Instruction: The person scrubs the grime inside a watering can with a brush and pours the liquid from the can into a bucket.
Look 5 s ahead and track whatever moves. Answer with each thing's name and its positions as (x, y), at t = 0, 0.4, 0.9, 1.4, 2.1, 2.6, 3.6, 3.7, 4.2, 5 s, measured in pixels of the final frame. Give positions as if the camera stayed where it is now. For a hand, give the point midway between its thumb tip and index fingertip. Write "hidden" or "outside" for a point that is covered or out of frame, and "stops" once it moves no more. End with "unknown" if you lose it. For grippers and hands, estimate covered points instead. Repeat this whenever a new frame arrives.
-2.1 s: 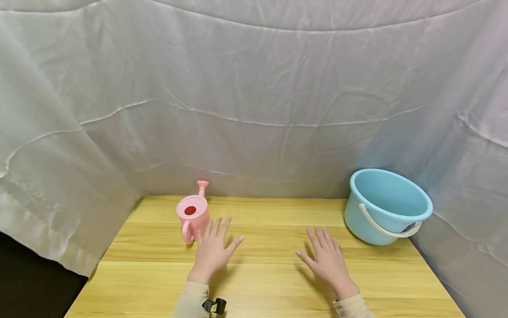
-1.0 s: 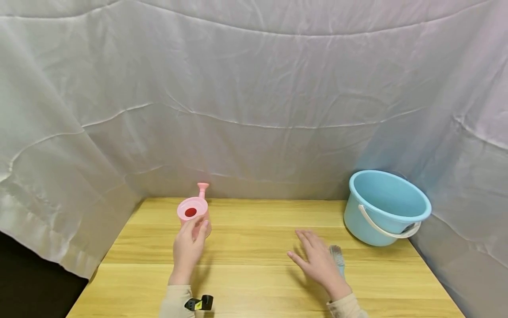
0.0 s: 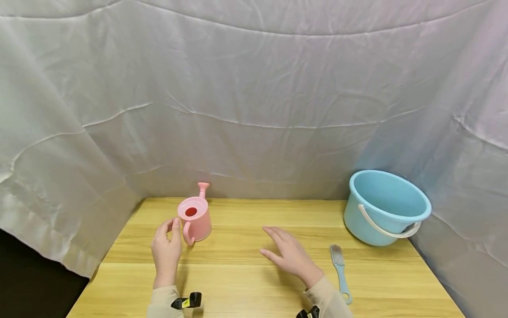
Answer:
pink watering can: (195, 219) (195, 219) (195, 219) (195, 219) (195, 219) (195, 219) (199, 220) (199, 220) (205, 222) (216, 225)
left hand: (177, 220) (174, 222) (176, 224) (180, 226) (189, 224) (189, 224) (189, 224) (190, 224) (192, 225) (201, 225)
right hand: (264, 238) (257, 231) (248, 225) (240, 222) (233, 218) (229, 215) (227, 212) (227, 212) (232, 211) (240, 209)

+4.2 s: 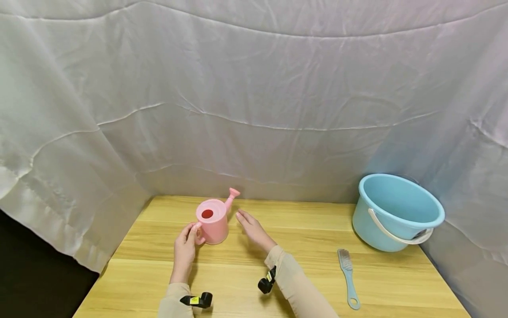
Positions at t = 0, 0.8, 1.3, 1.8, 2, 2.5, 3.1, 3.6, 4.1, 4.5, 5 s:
pink watering can: (213, 222) (224, 225) (232, 227) (243, 229) (247, 231) (258, 236) (270, 242) (276, 246) stops
left hand: (200, 224) (208, 224) (216, 225) (226, 226) (231, 227) (243, 230) (254, 235) stops
right hand: (240, 211) (247, 210) (256, 213) (269, 218) (274, 220) (286, 228) (299, 238) (306, 243) (308, 244) (310, 243) (323, 242)

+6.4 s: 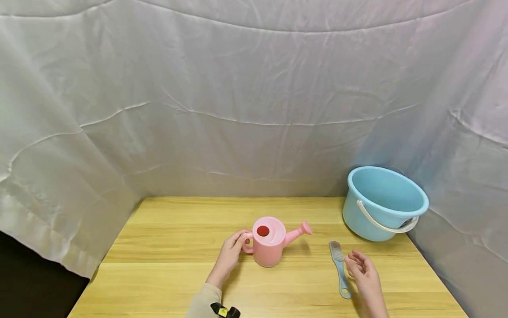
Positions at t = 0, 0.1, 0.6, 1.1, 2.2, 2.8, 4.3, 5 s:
light blue scrub brush: (340, 268) (340, 268) (340, 268) (340, 267) (338, 266) (338, 264) (341, 253) (342, 247)
right hand: (352, 254) (350, 256) (345, 269) (343, 283) (343, 286) (345, 284) (349, 269) (351, 261)

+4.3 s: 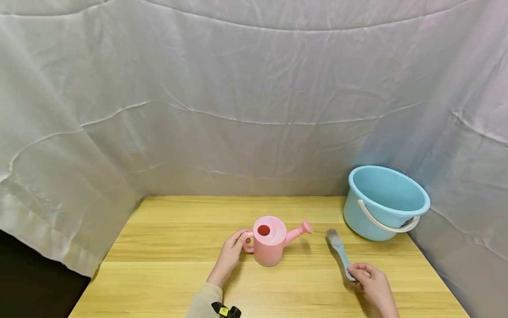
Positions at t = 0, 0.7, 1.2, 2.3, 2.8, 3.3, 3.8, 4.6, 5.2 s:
light blue scrub brush: (341, 253) (343, 246) (338, 241) (295, 225) (293, 227) (287, 235) (286, 240) (281, 236) (276, 229)
right hand: (350, 268) (352, 261) (348, 255) (311, 238) (309, 239) (303, 243) (301, 245) (298, 238) (286, 230)

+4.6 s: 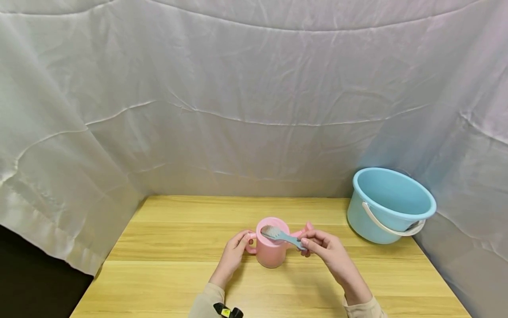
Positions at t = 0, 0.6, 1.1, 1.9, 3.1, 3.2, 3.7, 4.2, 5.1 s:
light blue scrub brush: (285, 238) (280, 231) (273, 223) (269, 221) (268, 222) (268, 222) (267, 224) (266, 226) (268, 228)
right hand: (302, 240) (290, 232) (276, 217) (271, 207) (272, 208) (272, 208) (271, 210) (268, 213) (269, 218)

